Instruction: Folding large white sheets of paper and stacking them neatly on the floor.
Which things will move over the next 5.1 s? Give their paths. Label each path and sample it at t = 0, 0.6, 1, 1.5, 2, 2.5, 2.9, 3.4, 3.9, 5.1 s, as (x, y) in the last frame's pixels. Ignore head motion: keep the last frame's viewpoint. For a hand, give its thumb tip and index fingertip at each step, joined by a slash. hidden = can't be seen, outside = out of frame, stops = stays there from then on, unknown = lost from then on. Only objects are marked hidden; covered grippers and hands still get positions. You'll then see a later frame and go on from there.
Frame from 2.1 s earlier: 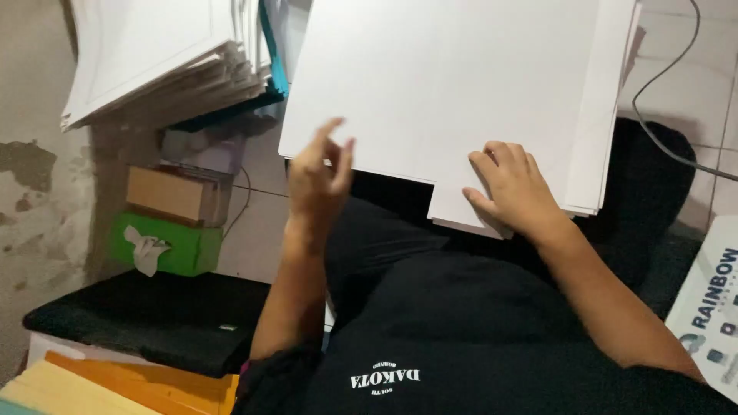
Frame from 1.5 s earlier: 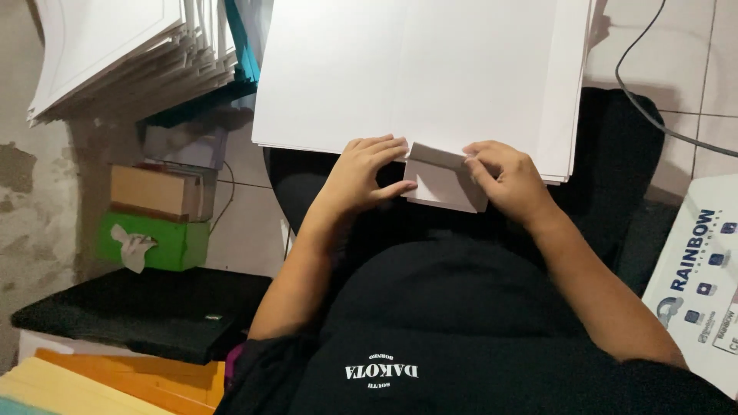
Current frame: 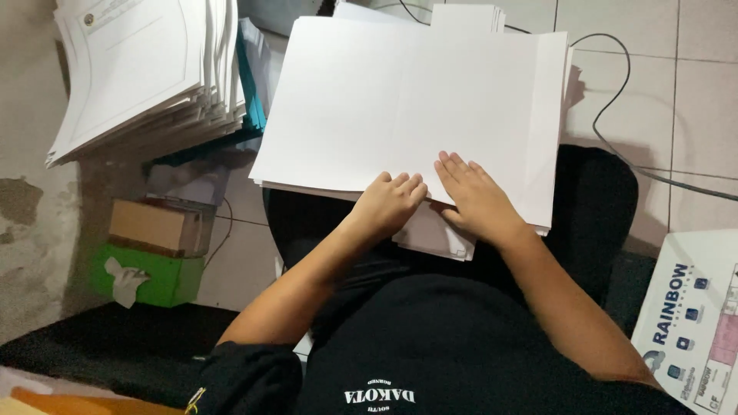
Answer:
white paper folder sheet: (413, 115) (349, 106) (350, 123) (356, 117) (349, 120) (351, 122) (353, 112) (355, 121) (471, 156) (442, 138)
left hand: (414, 197)/(420, 185) (389, 176)/(392, 155) (373, 209)/(391, 184) (419, 221)/(452, 193) (418, 224)/(450, 199) (427, 220)/(453, 194) (430, 217)/(457, 188) (432, 219)/(457, 189) (418, 241)/(465, 229) (397, 127)/(386, 99)
right hand: (445, 212)/(436, 163) (400, 178)/(393, 169) (477, 199)/(500, 166) (458, 198)/(457, 164) (452, 197)/(466, 160) (455, 125)/(473, 97) (463, 126)/(479, 96) (465, 128)/(481, 98) (520, 147)/(519, 125) (443, 168)/(456, 133)

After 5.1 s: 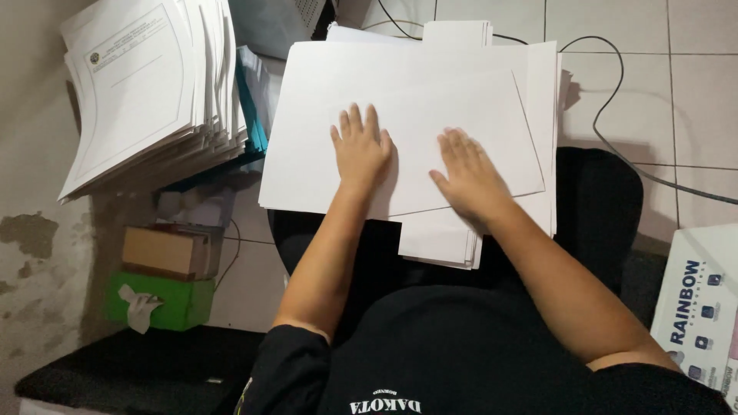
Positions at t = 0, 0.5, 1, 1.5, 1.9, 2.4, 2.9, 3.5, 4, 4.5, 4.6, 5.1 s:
white paper folder sheet: (429, 144) (438, 157) (430, 148) (436, 148) (427, 145) (421, 147) (423, 148) (441, 156) (431, 148) (425, 145) (426, 144) (432, 152)
left hand: (385, 135)/(372, 109) (396, 141)/(389, 110) (402, 133)/(375, 103) (397, 132)/(368, 104) (380, 146)/(351, 121) (375, 104)/(361, 77) (418, 163)/(407, 133) (409, 122)/(408, 93) (377, 116)/(362, 90) (384, 221)/(388, 183) (382, 220)/(387, 184) (391, 233)/(382, 189)
right hand: (432, 173)/(443, 138) (425, 120)/(431, 89) (497, 173)/(511, 140) (487, 126)/(505, 95) (483, 143)/(509, 113) (441, 91)/(450, 59) (466, 159)/(493, 127) (413, 125)/(425, 95) (495, 186)/(516, 149) (490, 165)/(515, 135) (512, 146)/(529, 127) (521, 149)/(538, 142)

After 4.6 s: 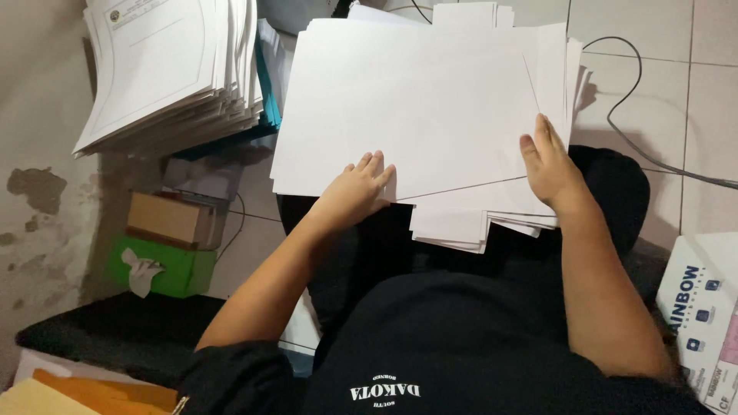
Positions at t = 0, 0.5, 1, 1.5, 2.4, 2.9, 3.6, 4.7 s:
white paper folder sheet: (436, 129) (442, 138) (446, 106) (365, 95) (138, 47) stops
white paper folder sheet: (317, 104) (317, 104) (317, 104) (317, 104) (317, 104) (426, 112) (428, 112) (423, 101)
left hand: (387, 203)/(394, 167) (395, 215)/(389, 171) (324, 181)/(331, 174) (299, 229)/(298, 206) (186, 104)/(147, 88) (409, 223)/(423, 178) (415, 219)/(422, 188) (429, 181)/(433, 176)
right hand: (523, 136)/(540, 120) (531, 141)/(548, 137) (490, 144)/(492, 113) (439, 161)/(436, 131) (445, 216)/(448, 177) (452, 233)/(452, 180) (466, 242)/(459, 193) (464, 187)/(466, 174)

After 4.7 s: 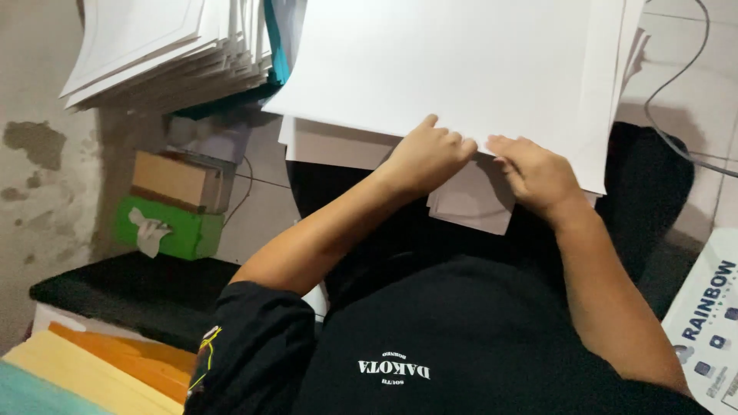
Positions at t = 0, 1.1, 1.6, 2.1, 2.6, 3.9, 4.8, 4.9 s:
white paper folder sheet: (450, 63) (353, 77) (351, 71) (354, 79) (353, 73) (462, 108) (453, 116) (454, 113)
left hand: (453, 155)/(458, 150) (432, 186)/(456, 170) (430, 187)/(460, 164) (432, 191)/(460, 170) (440, 195)/(458, 167) (371, 81)/(346, 49) (432, 102)/(426, 65) (425, 100)/(413, 66)
right hand: (491, 163)/(493, 148) (467, 182)/(470, 154) (463, 168)/(478, 129) (473, 115)/(491, 80) (488, 40)/(507, 5) (542, 113)/(576, 76) (448, 88)/(472, 54) (487, 68)/(517, 38)

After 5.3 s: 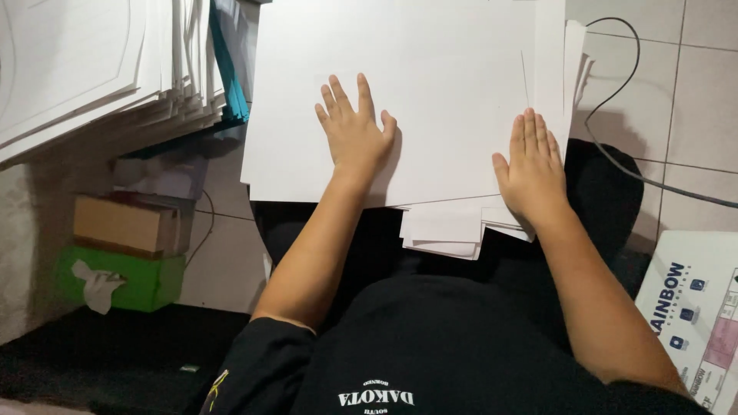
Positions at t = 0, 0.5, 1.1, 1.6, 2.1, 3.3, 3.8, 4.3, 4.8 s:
white paper folder sheet: (427, 127) (435, 140) (434, 138) (439, 149) (431, 145) (434, 141) (427, 107) (384, 90) (3, 102)
left hand: (385, 116)/(359, 78) (418, 91)/(416, 60) (404, 178)/(381, 142) (406, 87)/(385, 50) (374, 144)/(344, 113) (367, 222)/(383, 170) (276, 217)/(302, 208) (350, 233)/(348, 216) (32, 102)/(38, 138)
right hand: (498, 157)/(524, 118) (428, 80)/(434, 43) (467, 180)/(497, 144) (414, 88)/(418, 48) (500, 139)/(525, 108) (499, 167)/(528, 133) (465, 170)/(485, 127) (433, 158)/(438, 119) (428, 172)/(416, 156)

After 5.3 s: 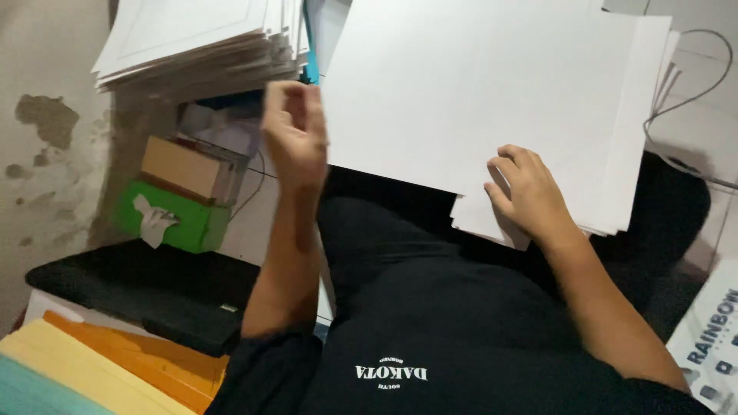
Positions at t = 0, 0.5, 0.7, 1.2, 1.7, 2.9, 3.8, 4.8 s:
white paper folder sheet: (484, 104) (474, 88) (477, 88) (467, 84) (476, 75) (476, 75) (446, 62) (376, 72)
left hand: (315, 90)/(317, 95) (450, 181)/(453, 156) (451, 180)/(447, 164) (464, 168)/(458, 169) (470, 153)/(474, 144) (475, 180)/(480, 158) (461, 159)/(474, 133) (449, 193)/(482, 168)
right hand: (488, 186)/(491, 164) (483, 211)/(492, 167) (486, 225)/(495, 174) (532, 172)/(531, 172) (508, 160)/(522, 138) (514, 178)/(541, 138) (504, 179)/(489, 143) (496, 119)/(513, 86)

